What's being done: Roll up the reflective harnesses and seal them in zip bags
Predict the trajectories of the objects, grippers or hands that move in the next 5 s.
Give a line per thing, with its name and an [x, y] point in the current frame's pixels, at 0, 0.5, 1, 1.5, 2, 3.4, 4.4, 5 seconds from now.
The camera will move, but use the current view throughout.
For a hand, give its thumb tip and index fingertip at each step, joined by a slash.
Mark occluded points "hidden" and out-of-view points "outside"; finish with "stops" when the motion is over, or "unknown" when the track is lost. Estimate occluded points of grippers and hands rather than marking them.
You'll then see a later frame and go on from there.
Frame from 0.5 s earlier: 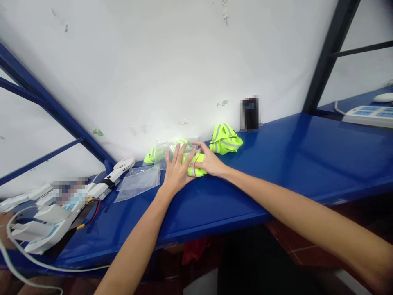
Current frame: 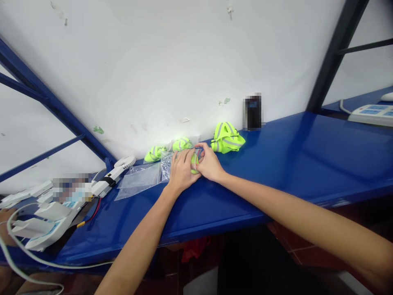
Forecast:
neon yellow reflective harness: [190, 163] [182, 171] [184, 171] [188, 169] [191, 184] [193, 191] [194, 191] [192, 194]
clear zip bag: [178, 166] [183, 169] [185, 170] [189, 168] [190, 183] [193, 188] stops
left hand: [201, 171]/[196, 151] [208, 181]/[205, 153] [189, 164]/[190, 154] [191, 162]/[185, 160] [192, 165]/[186, 171] [192, 162]/[195, 168] [196, 165]/[197, 170] [196, 166]/[196, 172]
right hand: [193, 166]/[195, 147] [192, 170]/[190, 158] [191, 171]/[191, 154] [198, 164]/[196, 153] [201, 160]/[199, 154] [198, 164]/[198, 166] [197, 167]/[201, 170] [215, 174]/[225, 179]

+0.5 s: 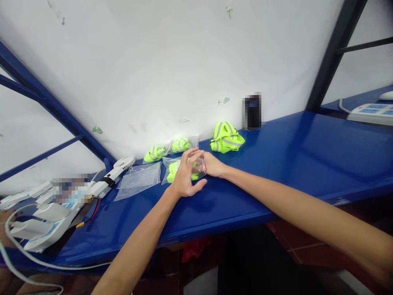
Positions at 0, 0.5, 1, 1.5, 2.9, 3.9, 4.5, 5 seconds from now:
neon yellow reflective harness: [182, 171] [184, 171] [187, 169] [190, 185] [193, 191] [193, 191] [191, 194] [151, 138]
clear zip bag: [182, 170] [185, 170] [188, 168] [189, 183] [193, 188] [193, 190] [193, 191] [156, 133]
left hand: [208, 181]/[204, 153] [188, 165]/[189, 154] [190, 162]/[184, 160] [191, 165]/[185, 171] [191, 162]/[194, 168] [196, 165]/[196, 170] [195, 166]/[196, 172] [185, 155]/[189, 162]
right hand: [191, 170]/[189, 158] [191, 171]/[190, 154] [198, 164]/[196, 153] [200, 160]/[198, 154] [198, 164]/[198, 166] [196, 167]/[201, 170] [215, 174]/[224, 179] [182, 122]/[177, 121]

